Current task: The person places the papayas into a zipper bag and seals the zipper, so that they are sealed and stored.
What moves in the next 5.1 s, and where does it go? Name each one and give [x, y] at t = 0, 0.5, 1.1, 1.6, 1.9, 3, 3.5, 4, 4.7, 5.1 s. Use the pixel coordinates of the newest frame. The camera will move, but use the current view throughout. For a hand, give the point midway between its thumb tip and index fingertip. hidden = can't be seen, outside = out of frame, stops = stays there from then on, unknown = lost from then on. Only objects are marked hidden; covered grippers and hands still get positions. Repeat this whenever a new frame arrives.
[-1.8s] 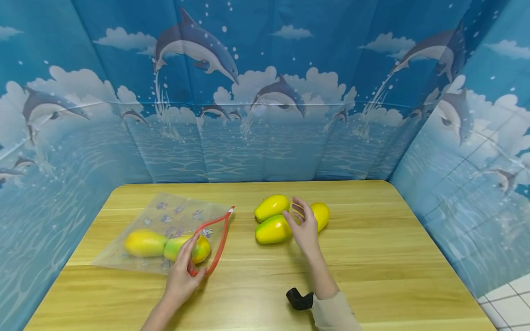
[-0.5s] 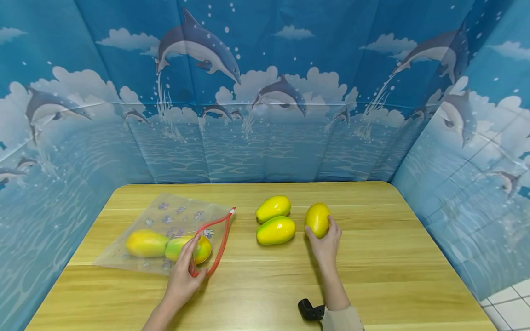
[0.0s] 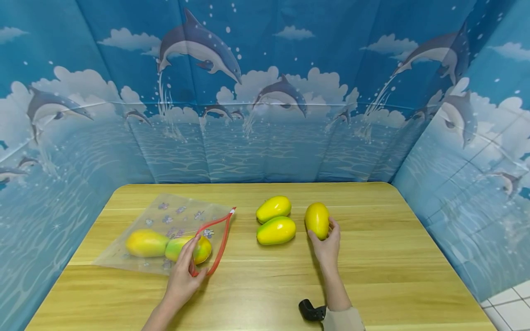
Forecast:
yellow papaya: [317, 221] [316, 219] [314, 212] [275, 214] [256, 225] [226, 237] [220, 238] [214, 236] [201, 226] [198, 225]
right hand: [329, 225] [328, 223] [328, 216] [292, 219] [272, 229] [241, 238] [236, 238] [228, 236] [222, 233] [218, 233]

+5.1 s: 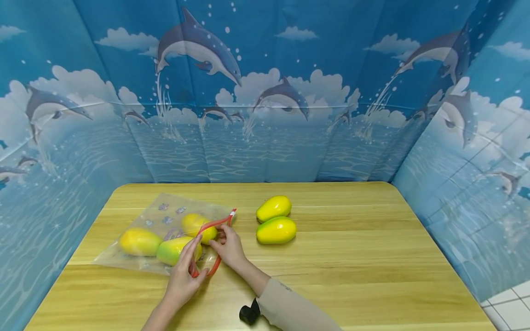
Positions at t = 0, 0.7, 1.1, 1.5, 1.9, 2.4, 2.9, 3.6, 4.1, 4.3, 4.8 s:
yellow papaya with green streak: [276, 231] [276, 231] [276, 231] [276, 231] [280, 234] [280, 233] [281, 236] [269, 241] [248, 241] [241, 242] [229, 242]
right hand: [219, 234] [233, 232] [261, 217] [291, 214] [297, 222] [296, 228] [296, 230] [283, 235] [263, 238] [256, 239] [243, 239]

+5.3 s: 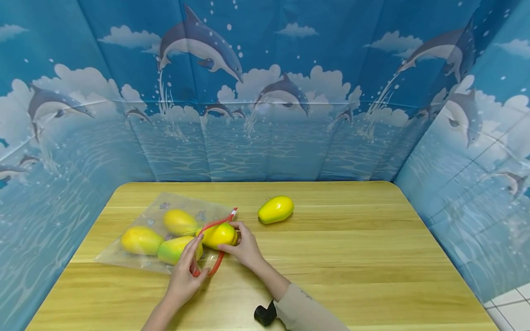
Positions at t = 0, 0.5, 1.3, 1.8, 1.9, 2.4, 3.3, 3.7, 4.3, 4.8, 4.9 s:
yellow papaya with green streak: [219, 236] [213, 236] [205, 229] stops
yellow papaya with green tip: [276, 210] [276, 210] [276, 210] [276, 210] [276, 210] [276, 210] [277, 211] [276, 213] [276, 213] [263, 221] [259, 223]
right hand: [231, 234] [228, 233] [222, 232] [222, 232] [225, 232] [262, 206] [295, 206] [294, 207] [291, 209] [280, 217] [276, 220]

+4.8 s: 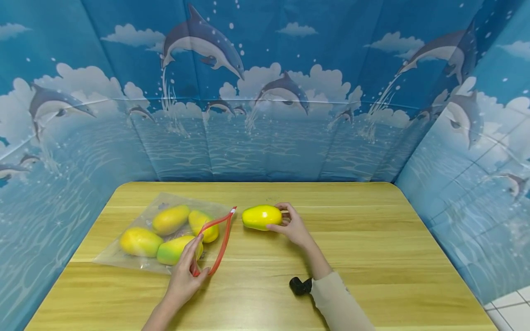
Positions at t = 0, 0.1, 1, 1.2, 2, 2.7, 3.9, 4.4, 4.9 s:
yellow papaya with green tip: [262, 218] [258, 220] [233, 230] [227, 233] [216, 233] [207, 230] [200, 223] stops
right hand: [279, 216] [276, 218] [250, 228] [244, 230] [231, 230] [226, 228] [225, 224] [229, 226] [241, 207]

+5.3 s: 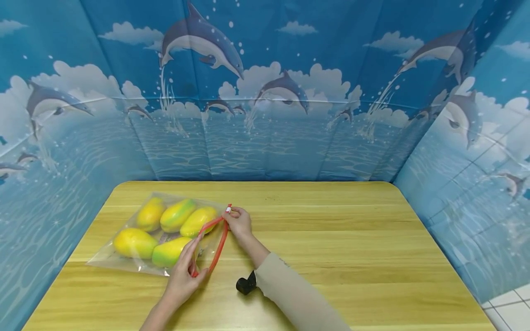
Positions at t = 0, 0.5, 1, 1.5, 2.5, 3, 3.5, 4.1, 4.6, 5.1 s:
left hand: [212, 254] [212, 253] [203, 228] [217, 200] [232, 205] [232, 204] [229, 201] [227, 197] [225, 191] [224, 187]
right hand: [234, 211] [233, 211] [234, 210] [233, 210] [232, 211] [231, 208] [228, 218] [225, 231] [225, 245] [226, 256]

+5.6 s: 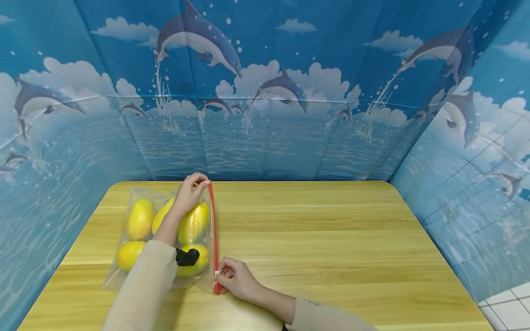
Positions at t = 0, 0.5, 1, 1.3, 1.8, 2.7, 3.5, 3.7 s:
clear zipper bag with red seal: [153, 236] [153, 236] [155, 237] [158, 237] [158, 237] [167, 244] stops
left hand: [218, 182] [217, 180] [221, 183] [224, 184] [225, 187] [147, 213] [138, 231] [140, 231]
right hand: [225, 278] [225, 289] [228, 265] [217, 240] [210, 234] [213, 238] stops

